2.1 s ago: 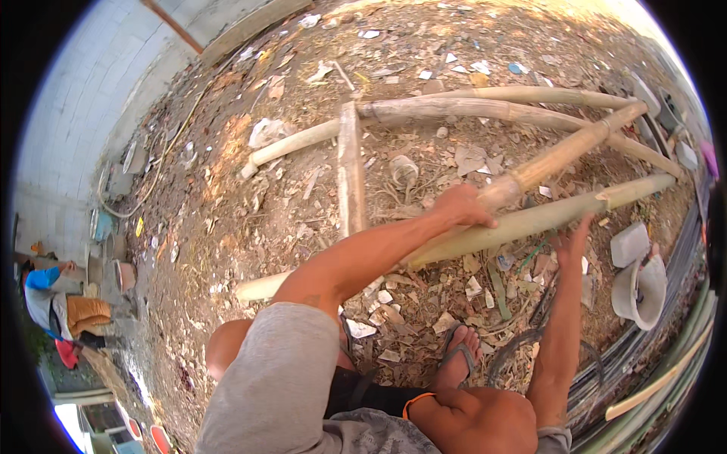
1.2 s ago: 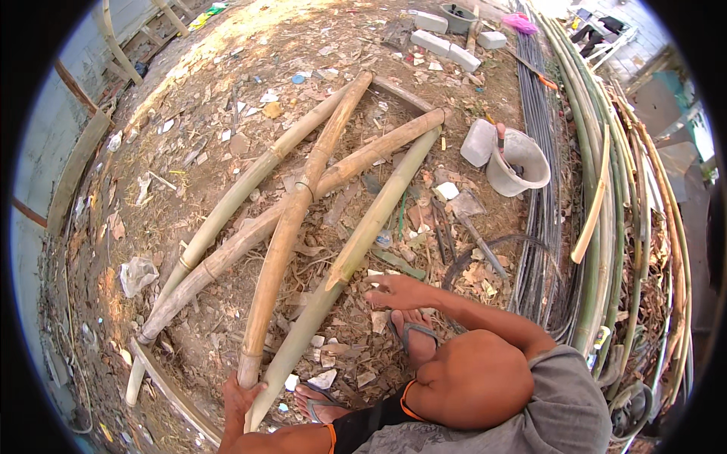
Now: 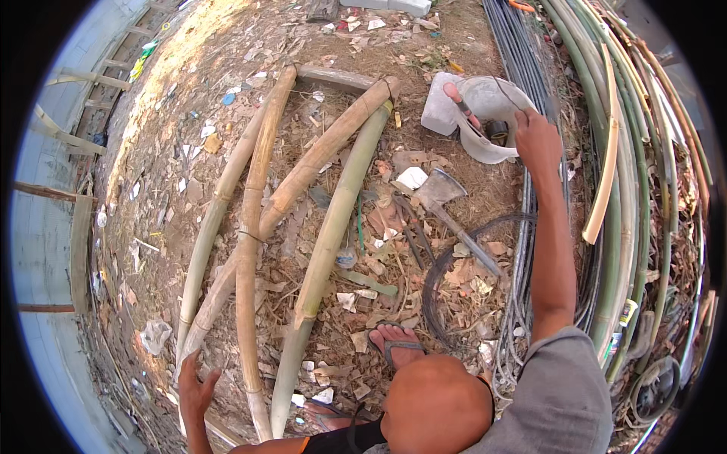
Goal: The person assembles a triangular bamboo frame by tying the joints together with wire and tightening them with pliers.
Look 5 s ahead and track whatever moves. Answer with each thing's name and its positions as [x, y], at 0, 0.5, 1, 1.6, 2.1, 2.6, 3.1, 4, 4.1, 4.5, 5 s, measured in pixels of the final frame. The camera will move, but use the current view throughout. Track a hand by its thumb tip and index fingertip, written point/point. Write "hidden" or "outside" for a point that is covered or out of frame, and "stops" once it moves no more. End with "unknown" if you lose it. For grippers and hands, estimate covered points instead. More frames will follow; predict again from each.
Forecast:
short piece of tie wire: [508, 96] [297, 329] [293, 321] [238, 195] [237, 215] [247, 229] [263, 237] [264, 233] [262, 233] [260, 233] [253, 233]
left hand: [218, 374]/[199, 353] [284, 350]/[286, 335] [279, 338]/[279, 327] [277, 303]/[274, 292] [276, 260]/[278, 260] [277, 248]/[279, 245] [276, 244]/[280, 240] [276, 239]/[275, 235] [277, 240]/[276, 235] [274, 239]/[273, 234] [274, 247]/[248, 237]
right hand: [521, 115]/[525, 111] [333, 321]/[329, 315] [327, 315]/[321, 311] [272, 172]/[267, 169] [232, 194]/[233, 197] [233, 214]/[233, 212] [255, 223]/[251, 220] [263, 227]/[259, 225] [262, 227]/[256, 226] [268, 234]/[257, 230] [264, 236]/[258, 227]

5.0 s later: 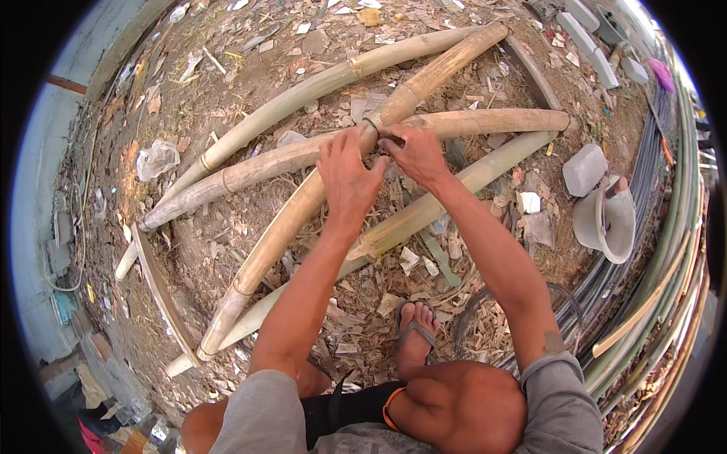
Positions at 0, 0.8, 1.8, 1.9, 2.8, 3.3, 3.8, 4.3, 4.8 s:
long-handled pliers: [500, 245] [500, 245] [500, 245] [500, 245] [465, 190] [428, 142] [420, 145] stops
left hand: [386, 162]/[363, 130] [370, 143]/[364, 112] [377, 144]/[367, 112] [372, 146]/[363, 117] [382, 145]/[371, 115] stops
right hand: [382, 143]/[380, 129] [375, 141]/[378, 137] [512, 248]/[514, 247] [504, 255]/[510, 254] [480, 223]/[474, 191] [457, 168]/[438, 124] [458, 164]/[431, 132] [436, 162]/[431, 140] [448, 168]/[449, 132]

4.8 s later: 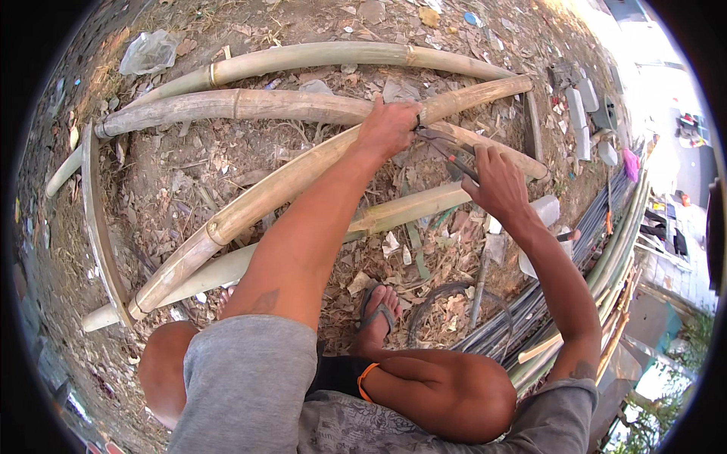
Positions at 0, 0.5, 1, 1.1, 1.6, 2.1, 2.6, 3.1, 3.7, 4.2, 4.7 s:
right hand: [467, 179]/[480, 151] [458, 183]/[469, 193] [456, 196]/[465, 180] [468, 190]/[484, 164] [454, 186]/[460, 193] [453, 179]/[463, 195] [472, 190]/[472, 163] [480, 187]/[479, 149] [483, 182]/[484, 141] [488, 172]/[489, 153] [479, 181]/[480, 155]

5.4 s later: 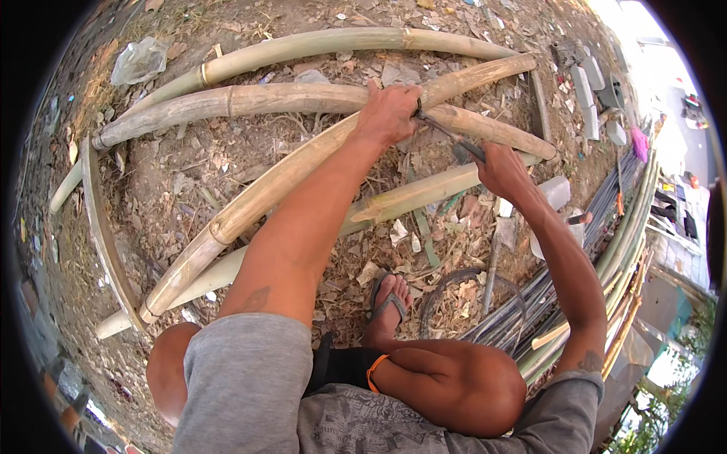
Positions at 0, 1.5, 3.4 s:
cross-braced bamboo frame: [408, 103] [408, 103] [380, 112]
left hand: [411, 120]/[417, 91] [413, 120]/[418, 91] [342, 159]/[317, 135]
right hand: [481, 164]/[484, 159] [464, 158]/[474, 160] [453, 175]/[449, 178]

